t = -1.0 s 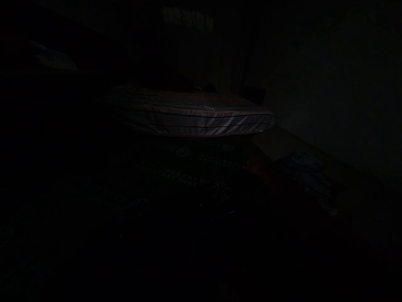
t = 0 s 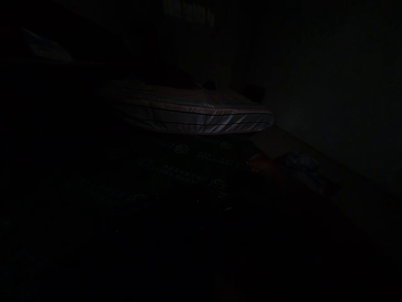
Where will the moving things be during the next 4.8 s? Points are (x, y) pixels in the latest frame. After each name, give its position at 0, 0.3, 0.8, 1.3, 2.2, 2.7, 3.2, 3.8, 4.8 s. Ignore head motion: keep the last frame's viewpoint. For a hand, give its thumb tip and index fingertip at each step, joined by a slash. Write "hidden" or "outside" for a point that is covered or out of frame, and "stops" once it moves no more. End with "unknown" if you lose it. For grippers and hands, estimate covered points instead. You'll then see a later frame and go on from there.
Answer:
black fabric bag: (190, 229) (189, 232) (168, 273) (170, 262) (170, 256) (171, 250) stops

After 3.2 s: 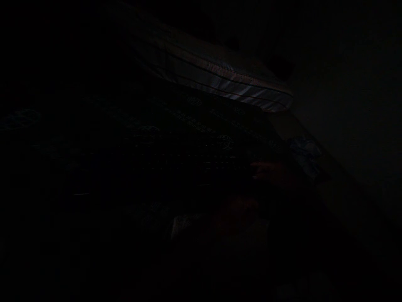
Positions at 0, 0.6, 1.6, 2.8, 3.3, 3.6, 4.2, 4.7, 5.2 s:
right hand: (255, 176)/(251, 166) (254, 176)/(249, 166) (253, 176)/(249, 167) (253, 177)/(249, 168) (253, 176)/(248, 168) (253, 176)/(249, 168) (253, 177)/(248, 167) (252, 174)/(249, 166) (251, 169)/(251, 161)

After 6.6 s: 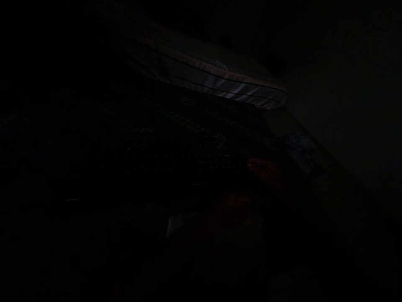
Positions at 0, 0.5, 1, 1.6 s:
right hand: (249, 165)/(247, 164) (244, 175)/(242, 170) (245, 173)/(243, 168) (244, 174)/(240, 168)

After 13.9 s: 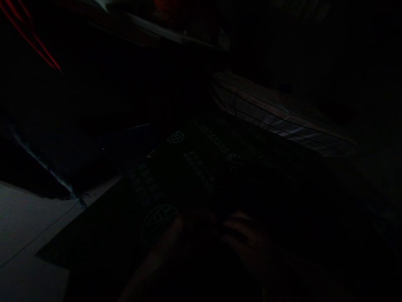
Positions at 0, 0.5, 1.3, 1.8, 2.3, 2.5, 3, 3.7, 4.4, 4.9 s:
black fabric bag: (264, 218) (254, 224) (248, 224) stops
left hand: (216, 226)/(214, 219) (220, 233)/(218, 228) (225, 238)/(223, 231) (225, 237)/(222, 226) (225, 233)/(219, 222) (221, 228)/(217, 216) (220, 226)/(216, 213) (214, 227)/(218, 210) (219, 225)/(213, 214) (219, 225)/(214, 213)
right hand: (226, 234)/(219, 233) (231, 200)/(231, 197) (227, 197)/(225, 196) (224, 197)/(224, 197) (223, 201)/(224, 196) (222, 205)/(224, 196) (223, 206)/(224, 196) (224, 206)/(222, 196) (229, 205)/(227, 195) (225, 207)/(224, 197)

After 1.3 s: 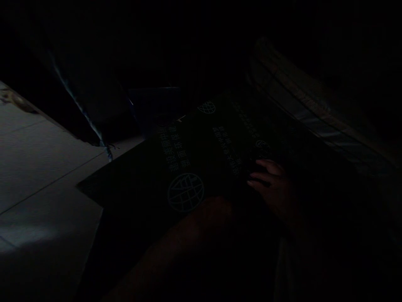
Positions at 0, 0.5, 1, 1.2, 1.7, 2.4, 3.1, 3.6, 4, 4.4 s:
left hand: (249, 221)/(244, 213) (249, 219)/(243, 207) (248, 215)/(241, 203) (244, 209)/(238, 197) (243, 207)/(238, 193) (232, 206)/(238, 191) (241, 205)/(234, 193) (241, 206)/(235, 193) (240, 205)/(234, 192) (238, 204)/(234, 192)
right hand: (251, 180)/(248, 179) (249, 180)/(247, 180) (247, 183)/(247, 179) (246, 187)/(248, 179) (247, 188)/(247, 179) (248, 188)/(246, 178) (252, 189)/(251, 179) (248, 190)/(247, 180) (248, 189)/(249, 178) (270, 189)/(268, 180)

